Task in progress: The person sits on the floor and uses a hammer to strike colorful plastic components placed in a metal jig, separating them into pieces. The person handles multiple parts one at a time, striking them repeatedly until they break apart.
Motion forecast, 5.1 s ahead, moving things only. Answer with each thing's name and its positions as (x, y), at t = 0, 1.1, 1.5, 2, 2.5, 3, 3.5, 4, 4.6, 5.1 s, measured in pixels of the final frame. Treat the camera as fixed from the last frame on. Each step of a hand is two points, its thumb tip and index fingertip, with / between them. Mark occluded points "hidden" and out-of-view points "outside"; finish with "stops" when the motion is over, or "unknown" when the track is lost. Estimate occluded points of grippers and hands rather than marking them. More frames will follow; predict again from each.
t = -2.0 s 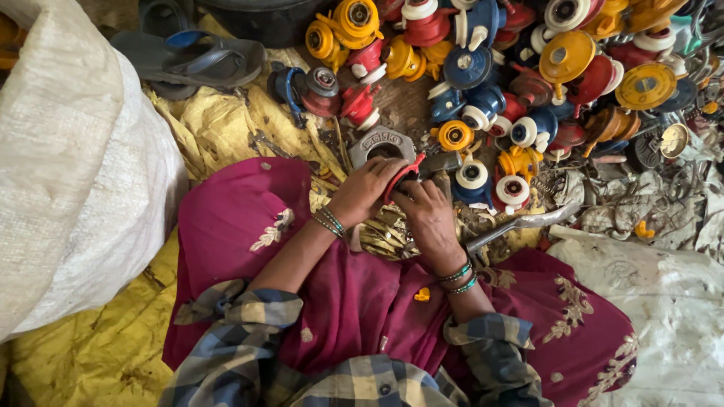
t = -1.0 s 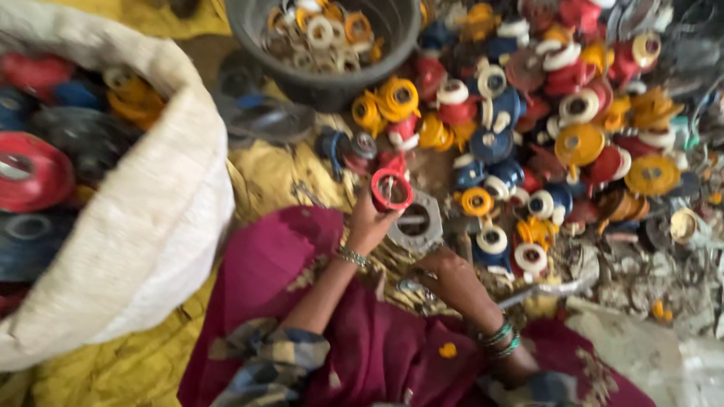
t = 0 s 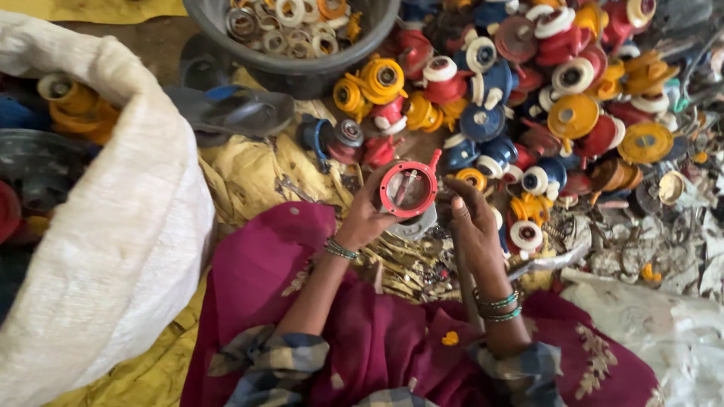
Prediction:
red regulator body without cap: (408, 188) (465, 215) (473, 215) (427, 219) (429, 213) (413, 211) (342, 219) (215, 278) (244, 267) (246, 267)
left hand: (415, 216)/(402, 163) (379, 179)/(365, 161) (369, 175)/(355, 160) (348, 168)/(337, 157) (389, 189)/(390, 179) (422, 242)/(417, 187) (373, 253)/(358, 206) (272, 311)/(214, 270) (275, 313)/(230, 250) (296, 290)/(238, 269)
right hand: (452, 200)/(451, 180) (497, 204)/(454, 186) (496, 221)/(477, 190) (408, 222)/(425, 191) (464, 203)/(431, 195) (460, 203)/(411, 197) (397, 281)/(384, 238) (373, 285)/(362, 247) stops

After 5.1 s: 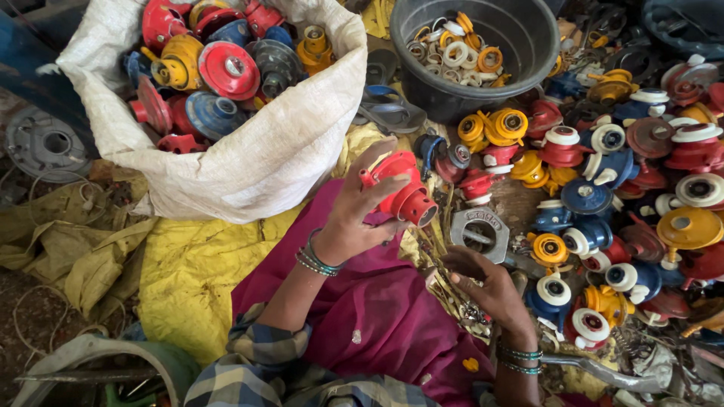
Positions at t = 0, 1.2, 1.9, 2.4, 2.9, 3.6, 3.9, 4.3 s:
red regulator body without cap: (399, 188) (267, 13) (257, 26) hidden hidden hidden hidden hidden
left hand: (413, 228)/(407, 178) (280, 14)/(253, 3) (260, 48)/(237, 23) unknown
right hand: (451, 278)/(452, 246) (448, 281)/(450, 258) (453, 287)/(456, 263) (600, 304)/(616, 281) (618, 332)/(634, 321) (586, 327)/(607, 316) (567, 331)/(596, 310) (580, 328)/(604, 316)

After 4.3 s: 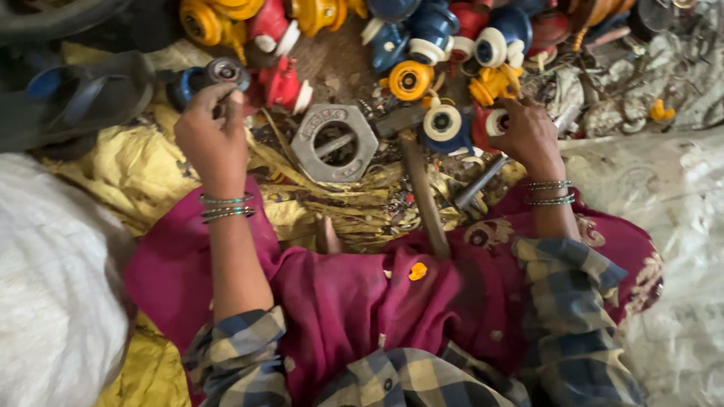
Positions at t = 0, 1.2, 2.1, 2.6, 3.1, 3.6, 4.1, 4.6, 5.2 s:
red regulator with white cap: (493, 124) (530, 93) (377, 156) (375, 153) (381, 150) (323, 91) outside outside hidden
left hand: (236, 91)/(231, 84) (285, 103)/(276, 92) (369, 153)/(371, 125) (369, 151)/(369, 126) (383, 149)/(373, 129) (306, 86)/(317, 81) outside (324, 122)/(333, 113) (292, 109)/(296, 106)
right hand: (487, 134)/(498, 103) (556, 80)/(518, 80) (417, 141)/(384, 183) (397, 167)/(383, 181) (400, 154)/(385, 153) (413, 145)/(402, 145) (415, 136)/(406, 133) (410, 131)/(420, 108) (470, 116)/(475, 101)

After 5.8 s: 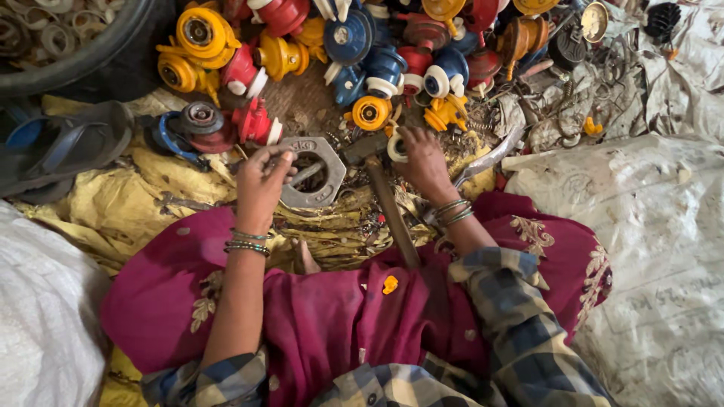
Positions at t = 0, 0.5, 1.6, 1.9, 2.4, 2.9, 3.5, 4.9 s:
blue regulator with white cap: (404, 148) (369, 159) (248, 182) (256, 179) (252, 175) (247, 166) (220, 156) (290, 166)
hexagonal metal weight jig: (308, 172) (308, 172) (308, 172) (308, 172) (308, 172) (313, 167) (333, 149) (333, 149)
left hand: (287, 156)/(290, 152) (353, 196)/(329, 141) (251, 163)/(235, 160) (254, 159)/(242, 166) (248, 164)/(230, 166) (238, 163)/(236, 160) (212, 158)/(218, 150) (298, 153)/(276, 150)
right hand: (396, 168)/(399, 125) (388, 168)/(393, 127) (391, 194)/(399, 174) (365, 200)/(368, 177) (311, 164)/(305, 134) (318, 149)/(309, 124) (335, 200)/(315, 187) (392, 192)/(393, 195)

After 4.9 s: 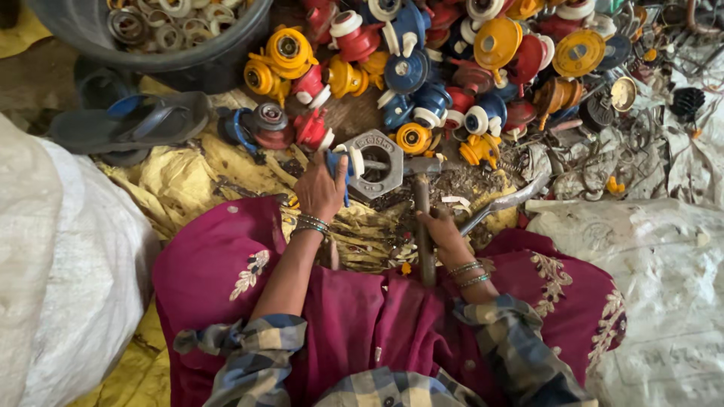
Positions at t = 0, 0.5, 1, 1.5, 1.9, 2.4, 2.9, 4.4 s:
hammer with wooden handle: (422, 209) (430, 209) (426, 208) (405, 177) (411, 162) (380, 184) (387, 178) (399, 165)
right hand: (419, 212)/(420, 216) (430, 194)/(419, 209) (418, 211)/(418, 210) (395, 216)/(412, 190) (402, 209)/(420, 182) (390, 207)/(402, 186) (403, 200)/(411, 193) (397, 197)/(413, 181)

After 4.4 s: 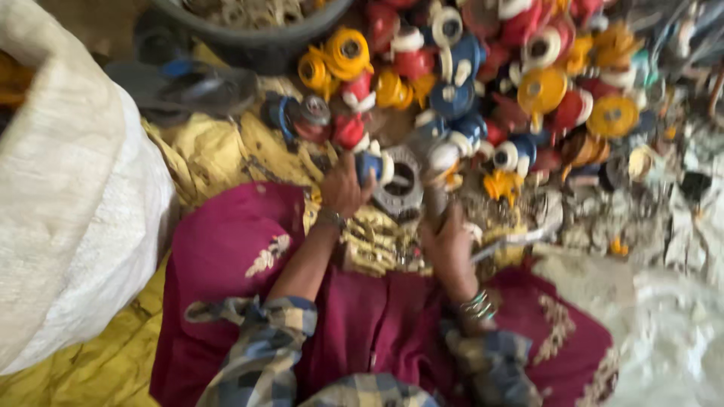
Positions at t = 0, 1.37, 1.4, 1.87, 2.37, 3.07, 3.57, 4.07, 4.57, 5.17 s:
blue regulator with white cap: (373, 168) (371, 169) (372, 169) (365, 164) (363, 169) (373, 167) (372, 169) (377, 169) (377, 167) (403, 200)
hammer with wooden handle: (436, 190) (573, 230) (596, 238) (443, 192) (406, 198) (417, 195) (554, 217) (445, 200) (447, 231) (484, 231)
left hand: (373, 169)/(352, 156) (379, 188)/(355, 178) (378, 188)/(354, 178) (378, 184)/(354, 179) (379, 184)/(358, 175) (381, 189)/(365, 177) (377, 187)/(352, 179) (379, 187)/(355, 179) (380, 183)/(359, 176) (395, 208)/(381, 202)
right hand: (421, 220)/(440, 208) (495, 234)/(527, 225) (495, 234)/(523, 226) (431, 229)/(444, 216) (412, 224)/(423, 205) (416, 224)/(428, 214) (477, 214)/(491, 207) (431, 224)/(442, 221) (436, 220)/(460, 201) (414, 214)/(421, 187)

